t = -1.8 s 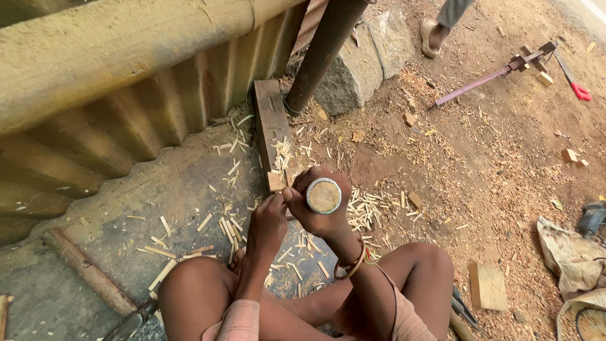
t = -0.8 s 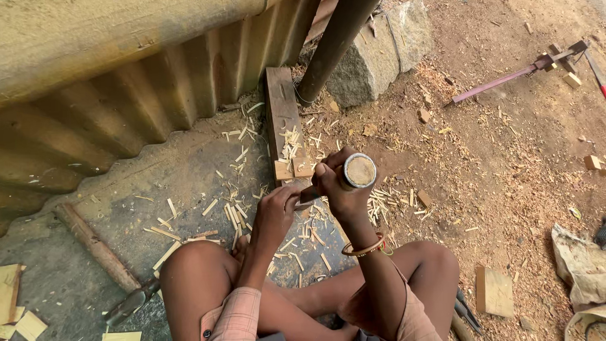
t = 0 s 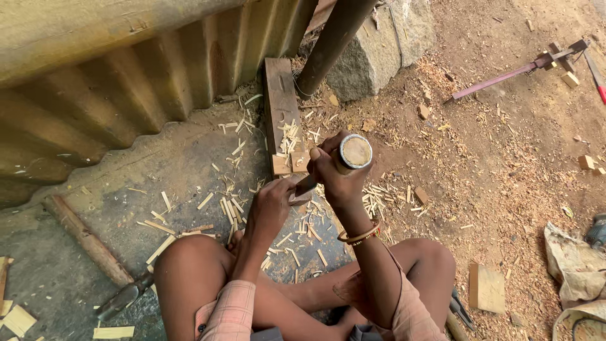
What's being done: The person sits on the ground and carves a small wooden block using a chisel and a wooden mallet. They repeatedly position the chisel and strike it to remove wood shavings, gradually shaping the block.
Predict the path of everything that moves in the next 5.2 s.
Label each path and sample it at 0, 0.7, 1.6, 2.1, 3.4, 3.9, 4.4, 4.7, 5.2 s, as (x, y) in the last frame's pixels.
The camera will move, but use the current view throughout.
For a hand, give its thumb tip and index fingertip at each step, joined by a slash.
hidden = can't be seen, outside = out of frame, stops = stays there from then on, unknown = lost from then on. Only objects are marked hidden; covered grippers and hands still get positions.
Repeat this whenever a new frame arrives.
wood-handled chisel with blue blade: (331, 168) (332, 169) (332, 174) (326, 183) (349, 271) (359, 278) (372, 266) (365, 263) (358, 260)
thin wooden peg: hidden hidden hidden (292, 177) hidden hidden hidden hidden (411, 251)
left hand: (284, 192)/(293, 180) (281, 194)/(291, 182) (279, 190)/(288, 179) (283, 178)/(284, 172) outside outside outside outside (391, 270)/(393, 260)
right hand: (313, 148)/(324, 154) (319, 151)/(331, 148) (313, 172)/(328, 169) (311, 175)/(323, 173) (344, 299)/(352, 275) (357, 305)/(364, 278) (365, 314)/(367, 285) (358, 299)/(359, 290) (351, 292)/(352, 286)

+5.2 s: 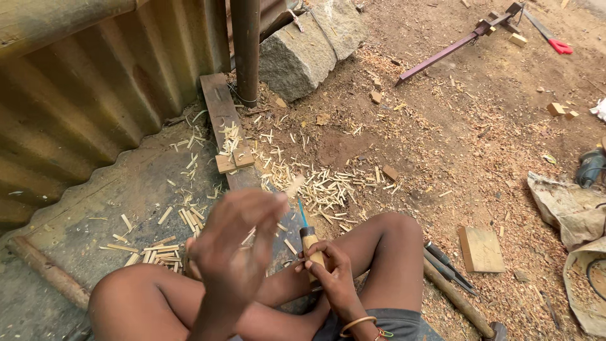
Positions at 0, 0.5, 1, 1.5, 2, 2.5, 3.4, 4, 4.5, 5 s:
wood-handled chisel with blue blade: (308, 233) (306, 235) (303, 236) (291, 238) (287, 234) (292, 235) (287, 240) (288, 235) (273, 227) (281, 236)
thin wooden peg: (295, 186) (244, 181) stops
left hand: (282, 206)/(280, 196) (245, 195)/(243, 190) (243, 194)/(242, 191) (242, 193)/(239, 191) (247, 194)/(242, 192) (248, 193)/(238, 192) (243, 197)/(226, 190) stops
right hand: (306, 264)/(307, 258) (308, 265)/(308, 256) (306, 268)/(306, 257) (302, 270)/(298, 237) (298, 261)/(296, 233) (300, 264)/(301, 227) (298, 267)/(295, 232) (300, 262)/(295, 229) (278, 248)/(279, 220) (290, 255)/(289, 231)

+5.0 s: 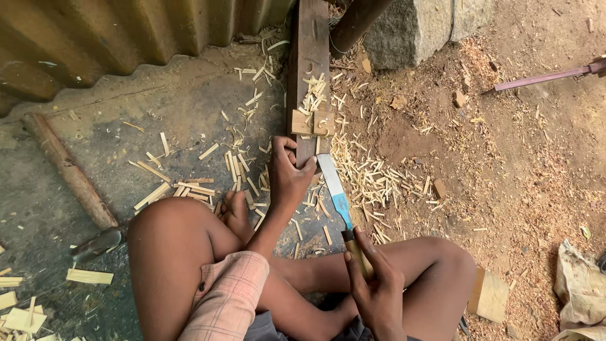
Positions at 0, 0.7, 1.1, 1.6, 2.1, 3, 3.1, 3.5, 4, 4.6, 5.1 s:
wood-handled chisel with blue blade: (347, 227) (339, 223) (326, 211) (350, 213) (341, 224) (340, 220) stops
left hand: (312, 159)/(292, 146) (307, 158)/(290, 148) (306, 160)/(289, 152) (305, 155)/(298, 153) (312, 157)/(311, 151) (310, 153)/(307, 150) (309, 151)/(307, 149) (308, 150)/(307, 149) (307, 149)/(305, 146) (310, 151)/(299, 151) (308, 147)/(293, 151)
right hand: (350, 252)/(358, 226) (339, 245)/(349, 217) (326, 240)/(340, 218) (340, 245)/(360, 216) (339, 251)/(355, 224) (338, 244)/(352, 217) (337, 242)/(351, 216) (338, 242)/(352, 216) (331, 236)/(346, 211) (340, 239)/(353, 213) (335, 240)/(347, 216)

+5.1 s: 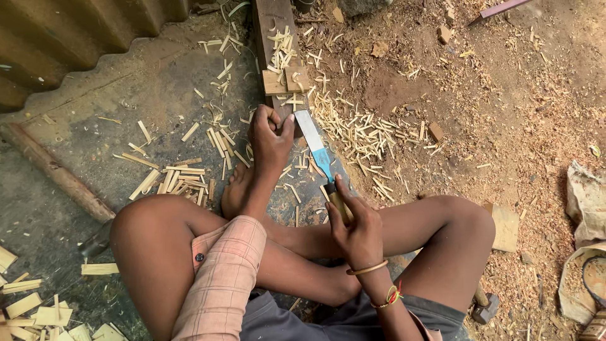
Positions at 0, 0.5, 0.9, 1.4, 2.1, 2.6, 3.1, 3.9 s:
wood-handled chisel with blue blade: (329, 182) (322, 168) (327, 181) (326, 181) (322, 178) (355, 170) (340, 181) (342, 178)
left hand: (291, 117)/(276, 122) (291, 117)/(275, 121) (292, 116)/(276, 121) (290, 117)/(274, 121) (289, 120)/(275, 121) (289, 122)/(285, 118) (294, 120)/(290, 113) (289, 118)/(287, 112)
right hand: (330, 204)/(338, 178) (322, 190)/(332, 164) (327, 202)/(339, 174) (327, 205)/(335, 176) (320, 200)/(331, 173) (347, 201)/(365, 173) (340, 201)/(352, 178) (340, 199)/(354, 176)

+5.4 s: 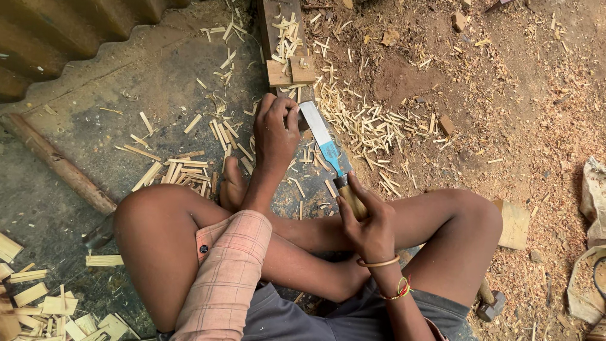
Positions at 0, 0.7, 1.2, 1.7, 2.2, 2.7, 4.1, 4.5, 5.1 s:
wood-handled chisel with blue blade: (339, 175) (328, 175) (322, 166) (349, 166) (366, 192) (371, 173) (420, 176) (403, 171) (396, 166)
left hand: (294, 110)/(292, 109) (289, 109)/(289, 106) (292, 110)/(290, 109) (292, 111)/(291, 106) (293, 109)/(290, 107) (294, 109)/(292, 106) (315, 337)/(334, 329) (181, 143)/(184, 134) (238, 134)/(237, 124)
right hand: (341, 199)/(352, 171) (328, 200)/(341, 174) (319, 192)/(333, 168) (342, 184)/(350, 160) (365, 217)/(376, 191) (370, 195)/(378, 173) (418, 192)/(419, 174) (396, 192)/(409, 172) (388, 188)/(402, 168)

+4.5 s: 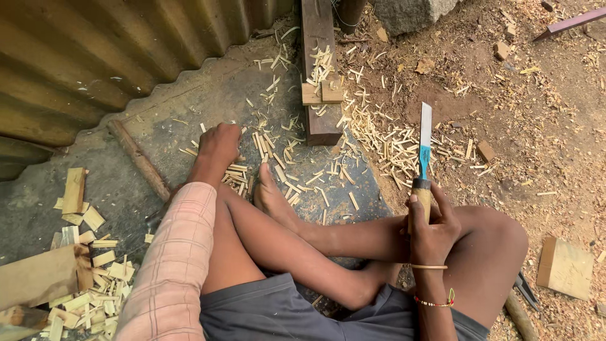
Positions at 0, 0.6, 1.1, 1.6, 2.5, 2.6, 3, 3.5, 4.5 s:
wood-handled chisel with blue blade: (422, 178) (416, 174) (423, 176) (441, 181) (394, 114) (400, 97) (367, 75) (359, 66) (355, 69)
thin wooden peg: hidden (274, 148) (305, 140) (326, 119) (332, 116) (335, 113) (335, 114) stops
left hand: (234, 145)/(237, 139) (277, 137)/(278, 129) (292, 143)/(293, 134) (321, 113)/(321, 106) (327, 114)/(328, 106) stops
right hand: (413, 197)/(429, 180) (407, 193)/(423, 177) (415, 196)/(440, 174) (506, 238)/(446, 190) (411, 70)/(426, 82) (396, 65)/(415, 71) (364, 41)/(383, 48) (357, 27)/(375, 40) (352, 35)/(371, 43)

